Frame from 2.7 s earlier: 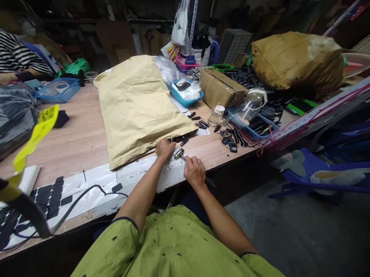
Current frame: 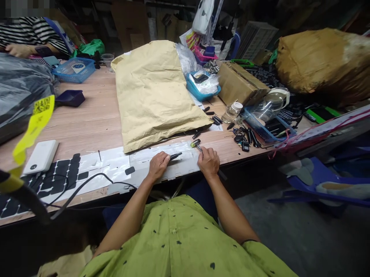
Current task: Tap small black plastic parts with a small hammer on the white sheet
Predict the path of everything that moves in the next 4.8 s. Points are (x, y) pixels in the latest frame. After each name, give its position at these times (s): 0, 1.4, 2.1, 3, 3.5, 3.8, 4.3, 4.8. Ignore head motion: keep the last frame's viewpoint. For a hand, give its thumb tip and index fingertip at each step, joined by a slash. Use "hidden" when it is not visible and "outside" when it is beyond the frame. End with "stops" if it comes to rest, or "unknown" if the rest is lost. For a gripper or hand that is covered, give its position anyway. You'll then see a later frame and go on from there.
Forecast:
small hammer with yellow-green tip: (201, 150) (197, 150) (198, 149) (186, 162) (189, 159) (201, 153) stops
left hand: (168, 155)/(169, 162) (173, 135)/(174, 132) (171, 161)/(171, 158) (174, 159)/(174, 157) (173, 160)/(175, 157) (174, 159)/(174, 157) (169, 154)/(168, 164) (173, 188)/(171, 186)
right hand: (202, 153)/(200, 148) (198, 154)/(197, 148) (200, 153)/(197, 147) (187, 166)/(182, 161) (191, 161)/(186, 156) (203, 156)/(199, 151) stops

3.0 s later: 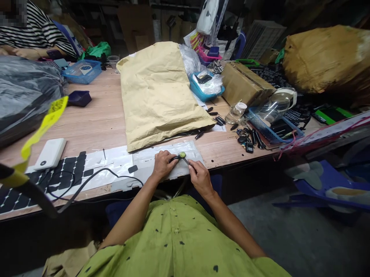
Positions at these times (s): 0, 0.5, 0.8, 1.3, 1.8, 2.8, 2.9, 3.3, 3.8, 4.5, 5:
small hammer with yellow-green tip: (188, 162) (191, 159) (203, 153) (202, 153) (202, 152) (200, 152) (200, 152) (200, 152) (200, 152) (189, 162) (184, 164)
left hand: (176, 159)/(177, 157) (176, 160)/(177, 157) (176, 159)/(176, 157) (171, 154)/(170, 163) (174, 188)/(172, 185) (177, 135)/(178, 133) (177, 136)/(176, 135) (177, 154)/(176, 153) (174, 160)/(174, 158) stops
right hand: (190, 166)/(184, 161) (193, 161)/(188, 156) (205, 156)/(202, 151) (204, 156)/(202, 151) (203, 156)/(201, 150) (201, 156)/(199, 150) (201, 156)/(199, 150) (201, 156)/(200, 149) (203, 155)/(200, 149) (191, 166)/(185, 160) (185, 167)/(179, 162)

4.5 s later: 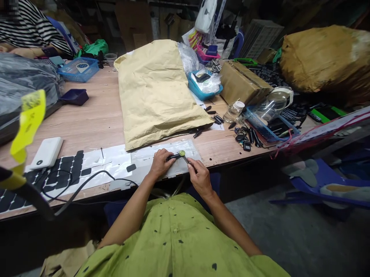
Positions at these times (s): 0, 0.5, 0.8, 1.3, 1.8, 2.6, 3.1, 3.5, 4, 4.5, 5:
small hammer with yellow-green tip: (188, 161) (183, 163) (192, 156) (204, 152) (203, 151) (199, 152) (199, 151) (201, 151) (200, 155) (190, 160) (184, 163)
small black plastic part: hidden hidden hidden hidden hidden (190, 131) (182, 139) (176, 156) stops
left hand: (174, 158)/(174, 156) (173, 159)/(175, 157) (174, 160)/(175, 157) (173, 156)/(174, 158) (168, 187)/(171, 184) (188, 134)/(189, 131) (179, 143)/(179, 141) (173, 159)/(174, 156) (175, 157)/(175, 155) stops
right hand: (190, 165)/(184, 159) (184, 166)/(178, 160) (194, 159)/(188, 154) (205, 155)/(203, 149) (205, 155)/(203, 149) (200, 156)/(199, 149) (199, 155)/(197, 148) (202, 155)/(200, 148) (201, 158)/(196, 152) (191, 163)/(185, 157) (187, 165)/(180, 159)

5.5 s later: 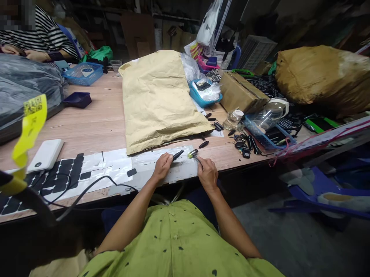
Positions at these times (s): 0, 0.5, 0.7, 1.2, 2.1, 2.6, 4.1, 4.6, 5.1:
small black plastic part: (203, 144) (203, 144) (203, 144) (203, 144) (204, 142) (175, 164) (174, 164) hidden hidden
left hand: (172, 155)/(171, 163) (168, 153)/(169, 162) (168, 154)/(170, 165) (167, 191)/(168, 191) (199, 145)/(198, 143) (172, 165)/(172, 163) (174, 166)/(174, 164) (166, 193)/(169, 193) (172, 190)/(172, 189)

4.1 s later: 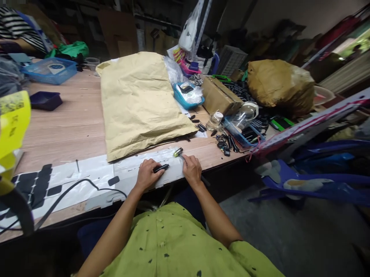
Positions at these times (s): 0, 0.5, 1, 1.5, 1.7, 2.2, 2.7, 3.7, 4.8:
small hammer with yellow-green tip: (183, 158) (183, 158) (183, 159) (180, 160) (179, 159) (179, 158) (183, 158) (170, 169) (187, 157)
small black plastic part: hidden hidden hidden (178, 139) (178, 138) (158, 159) (162, 164) (164, 164) (164, 160)
left hand: (162, 169)/(162, 167) (155, 198)/(158, 198) (161, 194)/(160, 193) (178, 140)/(176, 141) (177, 140)/(176, 140) (158, 160)/(157, 159) (161, 167)/(162, 164) (163, 167)/(164, 164) (159, 160)/(161, 166)
right hand: (186, 161)/(182, 155) (185, 162)/(181, 155) (185, 162)/(181, 155) (182, 163)/(178, 157) (181, 163)/(177, 157) (181, 162)/(177, 156) (185, 162)/(180, 154) (172, 172)/(165, 167) (188, 160)/(186, 153)

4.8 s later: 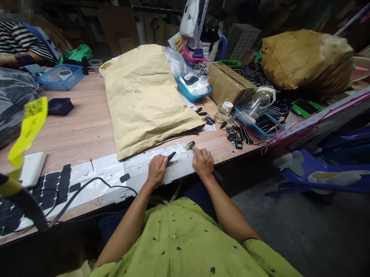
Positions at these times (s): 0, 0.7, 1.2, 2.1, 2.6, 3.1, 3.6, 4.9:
small hammer with yellow-green tip: (195, 152) (193, 152) (191, 153) (192, 151) (188, 157) (183, 163) (187, 157) (196, 151)
small black plastic part: hidden hidden (190, 133) (169, 160) (170, 160) (171, 160) (172, 159) hidden
left hand: (166, 157)/(169, 162) (169, 190)/(170, 187) (187, 134)/(189, 134) (168, 163)/(167, 161) (169, 162)/(170, 159) (170, 162)/(171, 159) (170, 162)/(171, 160) (171, 166)/(173, 161)
right hand: (196, 155)/(193, 148) (194, 156)/(191, 149) (192, 157)/(188, 150) (194, 156)/(190, 148) (190, 161)/(183, 155) (184, 166)/(176, 161) (189, 160)/(182, 155) (198, 154)/(194, 149)

